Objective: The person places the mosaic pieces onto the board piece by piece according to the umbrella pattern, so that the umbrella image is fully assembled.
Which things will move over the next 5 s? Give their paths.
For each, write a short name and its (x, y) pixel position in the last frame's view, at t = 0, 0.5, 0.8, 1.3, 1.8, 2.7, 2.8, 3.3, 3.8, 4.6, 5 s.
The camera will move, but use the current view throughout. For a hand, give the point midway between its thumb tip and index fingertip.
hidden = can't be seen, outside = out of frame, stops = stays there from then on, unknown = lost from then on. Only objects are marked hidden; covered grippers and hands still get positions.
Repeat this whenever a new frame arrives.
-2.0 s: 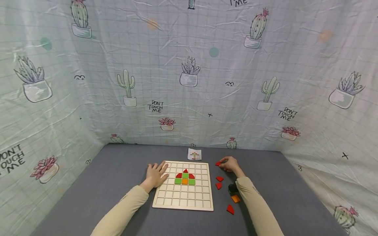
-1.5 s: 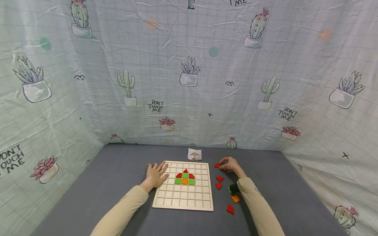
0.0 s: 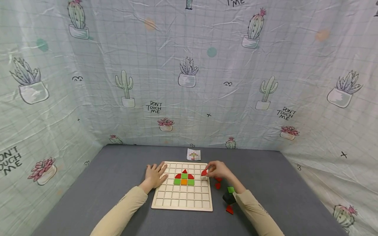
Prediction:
red quarter-circle mosaic piece: (204, 173) (188, 177) (179, 178) (171, 179) stops
right hand: (205, 174) (189, 179) (179, 180) (172, 181) (171, 182) (171, 183) (171, 182) (173, 178) (190, 182) (221, 203) (227, 208)

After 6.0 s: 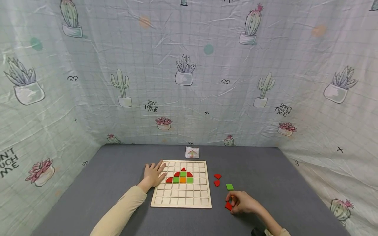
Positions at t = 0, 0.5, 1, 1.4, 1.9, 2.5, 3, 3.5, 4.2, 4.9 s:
red quarter-circle mosaic piece: (229, 206) (229, 204) (222, 196) (213, 187) (201, 180) (197, 180) stops
right hand: (228, 209) (228, 208) (221, 199) (211, 189) (199, 182) (195, 182) (194, 181) (196, 181) (197, 178) (212, 175)

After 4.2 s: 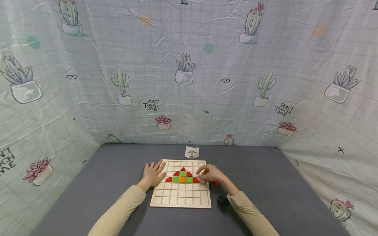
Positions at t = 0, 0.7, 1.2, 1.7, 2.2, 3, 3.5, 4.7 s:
green square mosaic piece: (230, 186) (230, 186) (230, 186) (229, 186) (229, 184) (230, 183) (228, 183) (197, 188)
right hand: (197, 178) (212, 175) (224, 181) (229, 187) (229, 185) (231, 185) (229, 184) (198, 190)

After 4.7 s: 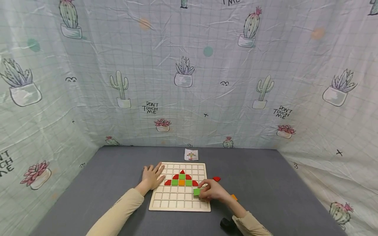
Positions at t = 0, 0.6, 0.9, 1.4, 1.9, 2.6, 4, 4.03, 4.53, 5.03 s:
green square mosaic piece: (197, 192) (186, 189) (183, 189) stops
right hand: (197, 194) (186, 191) (183, 191) (182, 191) (182, 190) (188, 189) (232, 196) (233, 196) (234, 199) (234, 201)

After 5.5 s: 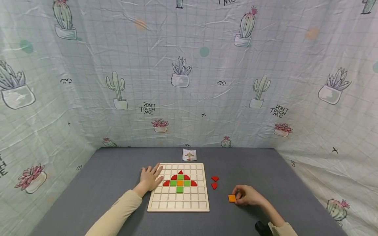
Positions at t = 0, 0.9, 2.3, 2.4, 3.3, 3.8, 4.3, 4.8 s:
orange square mosaic piece: (232, 198) (222, 194) (189, 193) (187, 193) (180, 196) stops
right hand: (233, 200) (223, 196) (189, 195) (187, 195) (181, 198) (180, 199) (181, 198) (190, 188)

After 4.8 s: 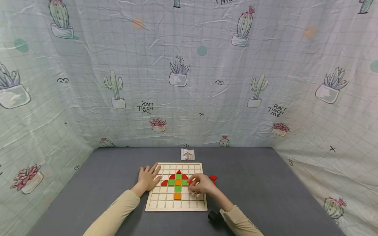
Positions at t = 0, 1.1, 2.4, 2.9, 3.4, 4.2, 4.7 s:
small red mosaic piece: hidden (212, 185) (212, 186) (211, 184) (207, 185) (194, 195) (186, 199)
right hand: (187, 187) (211, 187) (211, 188) (209, 186) (204, 188) (192, 197) (183, 203)

